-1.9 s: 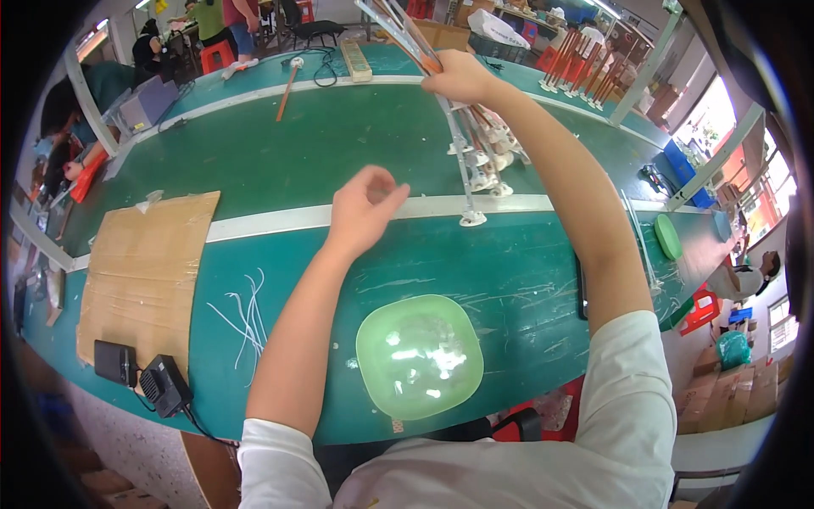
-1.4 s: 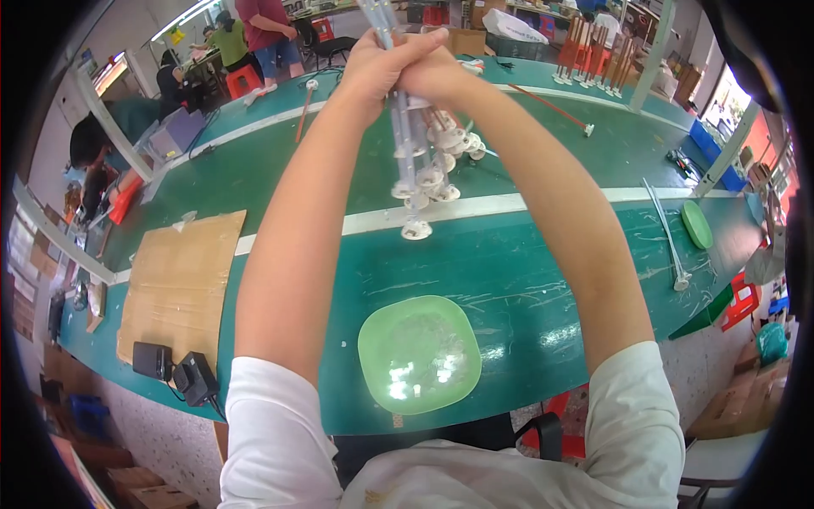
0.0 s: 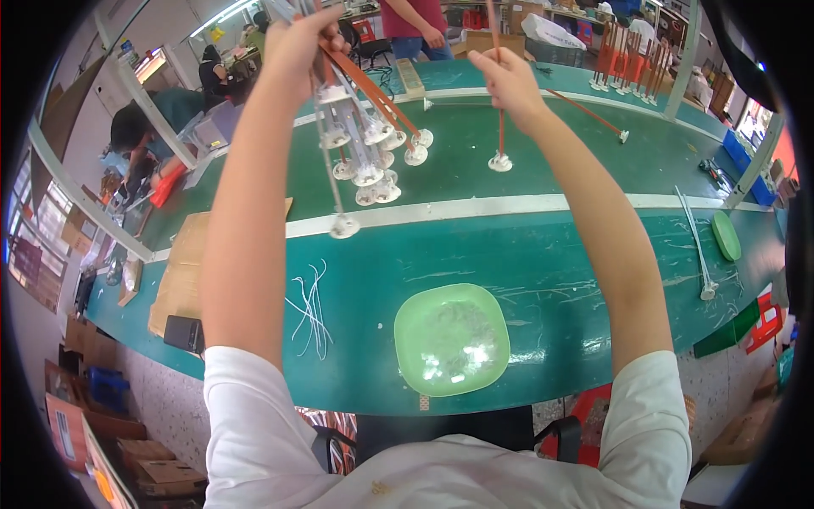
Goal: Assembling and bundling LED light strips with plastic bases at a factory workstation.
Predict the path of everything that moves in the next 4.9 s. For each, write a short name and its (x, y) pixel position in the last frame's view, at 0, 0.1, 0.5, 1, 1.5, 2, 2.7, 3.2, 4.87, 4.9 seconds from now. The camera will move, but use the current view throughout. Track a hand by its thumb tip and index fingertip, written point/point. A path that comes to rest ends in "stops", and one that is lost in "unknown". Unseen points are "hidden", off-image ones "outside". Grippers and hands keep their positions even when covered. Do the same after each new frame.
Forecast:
bundle of LED strips with white bases: (346, 115) (351, 115) (362, 126) (364, 135) (369, 138) (374, 139) (374, 144) (382, 145) (436, 180) (434, 178)
copper-backed LED strip with white base: (499, 87) (479, 89) (432, 91) (410, 108) hidden hidden hidden hidden hidden hidden
white LED strip with round base: hidden hidden hidden hidden hidden hidden (499, 111) (477, 110) hidden hidden
left hand: (336, 9)/(327, 22) (349, 24)/(337, 35) (362, 45)/(346, 48) (370, 70)/(343, 63) (383, 89)/(368, 90) (378, 86)/(371, 91) (368, 103)/(360, 105) (393, 104)/(385, 108) (434, 138)/(386, 137) (431, 138)/(375, 136)
right hand: (472, 55)/(480, 64) (449, 71)/(461, 75) (412, 108)/(414, 90) (398, 130)/(402, 103) (379, 165)/(383, 111) (400, 150)/(403, 115) (604, 137)/(603, 133) (489, 112)/(505, 116) (442, 147)/(454, 139) (441, 147)/(453, 137)

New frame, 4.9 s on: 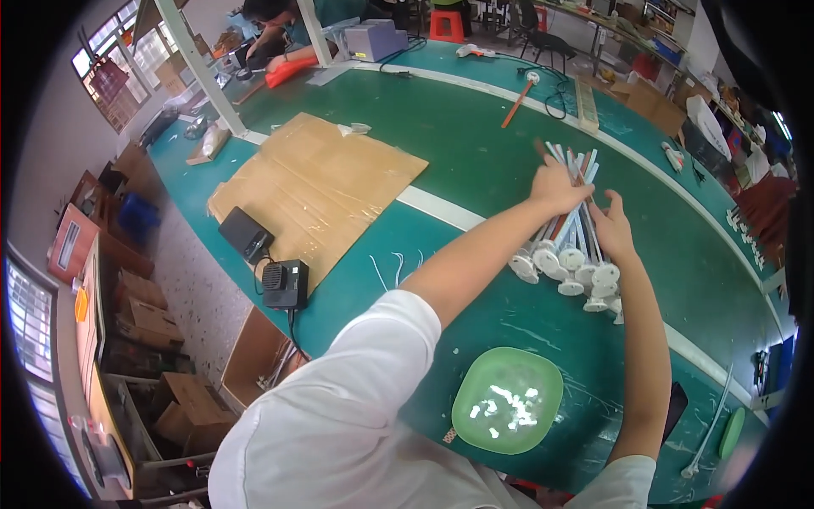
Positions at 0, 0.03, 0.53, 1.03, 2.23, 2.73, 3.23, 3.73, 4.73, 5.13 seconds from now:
bundle of LED strips with white bases: (568, 227) (568, 224) (609, 262) stops
white LED strip with round base: hidden hidden hidden hidden (587, 157) (574, 152) (597, 167) (594, 174) (638, 216) (636, 218)
left hand: (589, 187)/(544, 154) (586, 186)/(535, 146) (627, 103)/(628, 96) (521, 232)/(527, 176) (591, 279)/(613, 256) (511, 247)/(534, 209) (558, 296)/(594, 279) (536, 308)/(581, 293) (555, 351)/(601, 336) (551, 349)/(594, 335)
right hand: (591, 200)/(602, 197) (590, 199)/(602, 194) (621, 210)/(620, 197) (496, 238)/(492, 222) (595, 263)/(600, 237) (568, 270)/(576, 252) (520, 436)/(536, 413) (501, 400)/(519, 355) (509, 392)/(502, 382) (517, 398)/(512, 390)

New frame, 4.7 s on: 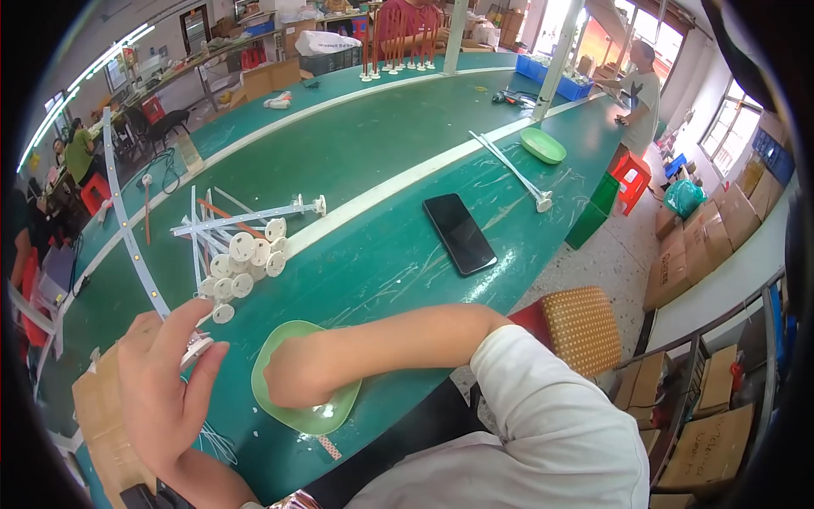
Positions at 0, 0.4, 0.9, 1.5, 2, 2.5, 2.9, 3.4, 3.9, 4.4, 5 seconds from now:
white LED strip with round base: (127, 235) (132, 236) (113, 251) (109, 265) (87, 268) (70, 281) (50, 294) (92, 289) (83, 296) (68, 340) (73, 361)
left hand: (216, 349)/(204, 307) (216, 351)/(206, 312) (206, 349)/(190, 344) (175, 307)/(154, 317) (154, 339)/(123, 349) (148, 356)/(122, 379) (139, 348)/(118, 374) (180, 346)/(157, 366) (181, 342)/(153, 367) (79, 347)/(78, 235) (166, 346)/(112, 255)
right hand: (327, 382)/(315, 384) (320, 382)/(315, 382) (252, 354)/(276, 333) (210, 307)/(198, 294) (170, 315)/(164, 313) (157, 339)/(153, 339) (188, 326)/(163, 309) (209, 309)/(194, 303) (208, 310)/(195, 299) (188, 274)/(183, 273) (188, 309)/(155, 296)

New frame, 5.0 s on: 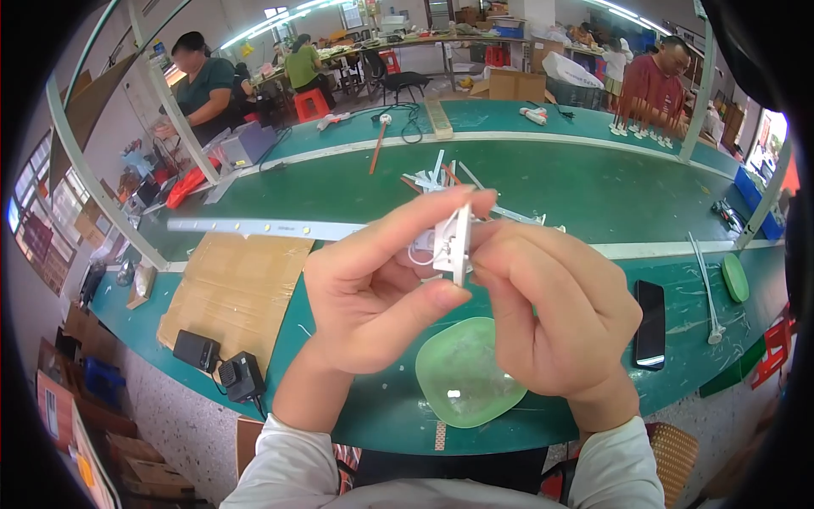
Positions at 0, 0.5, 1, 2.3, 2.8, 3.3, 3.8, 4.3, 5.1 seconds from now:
white LED strip with round base: (318, 232) (299, 163) (250, 279) stops
white LED strip with round base: hidden hidden hidden (470, 138) (390, 148) (405, 144) hidden hidden hidden
left hand: (454, 286)/(446, 172) (381, 200)/(388, 175) (313, 261)/(302, 232) (484, 251)/(515, 184) (468, 246)/(491, 196) (466, 259)/(486, 213) (406, 299)/(406, 277) (531, 172)/(534, 143) (446, 289)/(445, 258)
right hand: (492, 268)/(491, 242) (579, 179)/(573, 140) (528, 232)/(523, 202) (486, 200)/(472, 212) (496, 231)/(498, 201) (496, 250)/(494, 232) (493, 313)/(481, 297) (470, 377)/(463, 367) (459, 355)/(455, 348)

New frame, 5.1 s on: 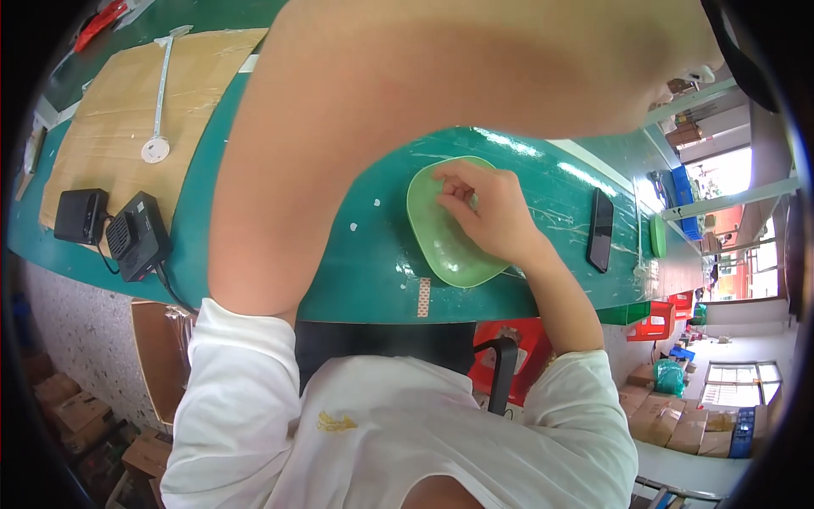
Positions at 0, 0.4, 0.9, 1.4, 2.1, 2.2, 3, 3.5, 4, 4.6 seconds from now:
white LED strip with round base: hidden (689, 58) (673, 44) hidden hidden hidden hidden hidden hidden hidden
left hand: (593, 99)/(612, 70) (634, 41)/(645, 13) (646, 86)/(660, 57) (612, 40)/(622, 13) (742, 121)/(714, 43) (731, 113)/(706, 23) unknown
right hand: (447, 197)/(444, 188) (480, 193)/(479, 193) (501, 202)/(501, 196) (665, 105)/(672, 69) (741, 124)/(741, 106) (720, 118)/(726, 105) (698, 102)/(725, 106) (679, 96)/(714, 99) (671, 89)/(700, 87) (648, 44)/(680, 40)

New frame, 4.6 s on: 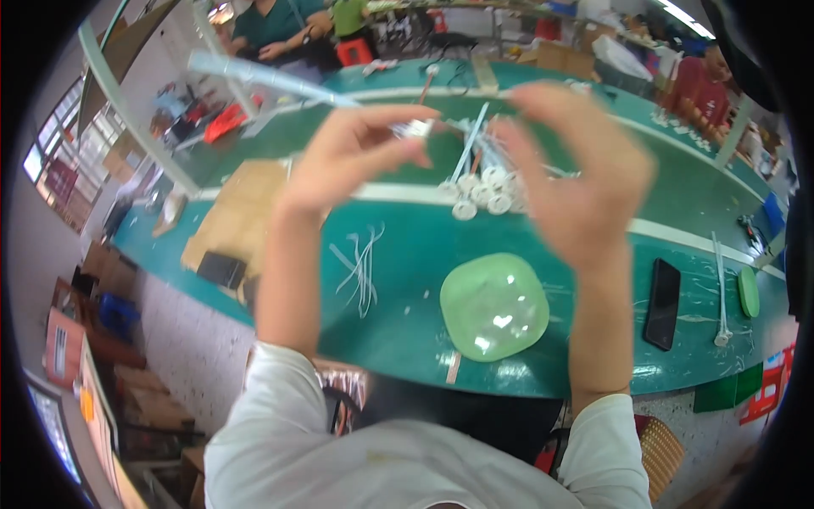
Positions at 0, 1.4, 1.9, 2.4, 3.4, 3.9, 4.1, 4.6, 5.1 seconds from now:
white LED strip with round base: (305, 89) (342, 194) stops
white LED strip with round base: hidden (549, 112) (551, 105) (558, 198) (629, 146) (522, 79) (517, 66) (539, 119) (483, 13)
left hand: (421, 146)/(436, 119) (445, 198)/(438, 101) (532, 239)/(541, 195) (514, 224)/(518, 187) (544, 246)/(560, 229) (487, 81)/(540, 75) (483, 82)/(533, 60) (529, 149)/(540, 91) (527, 134)/(520, 90)
right hand: (509, 124)/(520, 100) (591, 165)/(598, 150) (540, 123)/(548, 119) (553, 230)/(551, 205) (595, 167)/(588, 129) (526, 139)/(540, 91) (530, 131)/(547, 75) (548, 153)/(528, 112) (543, 133)/(542, 94)

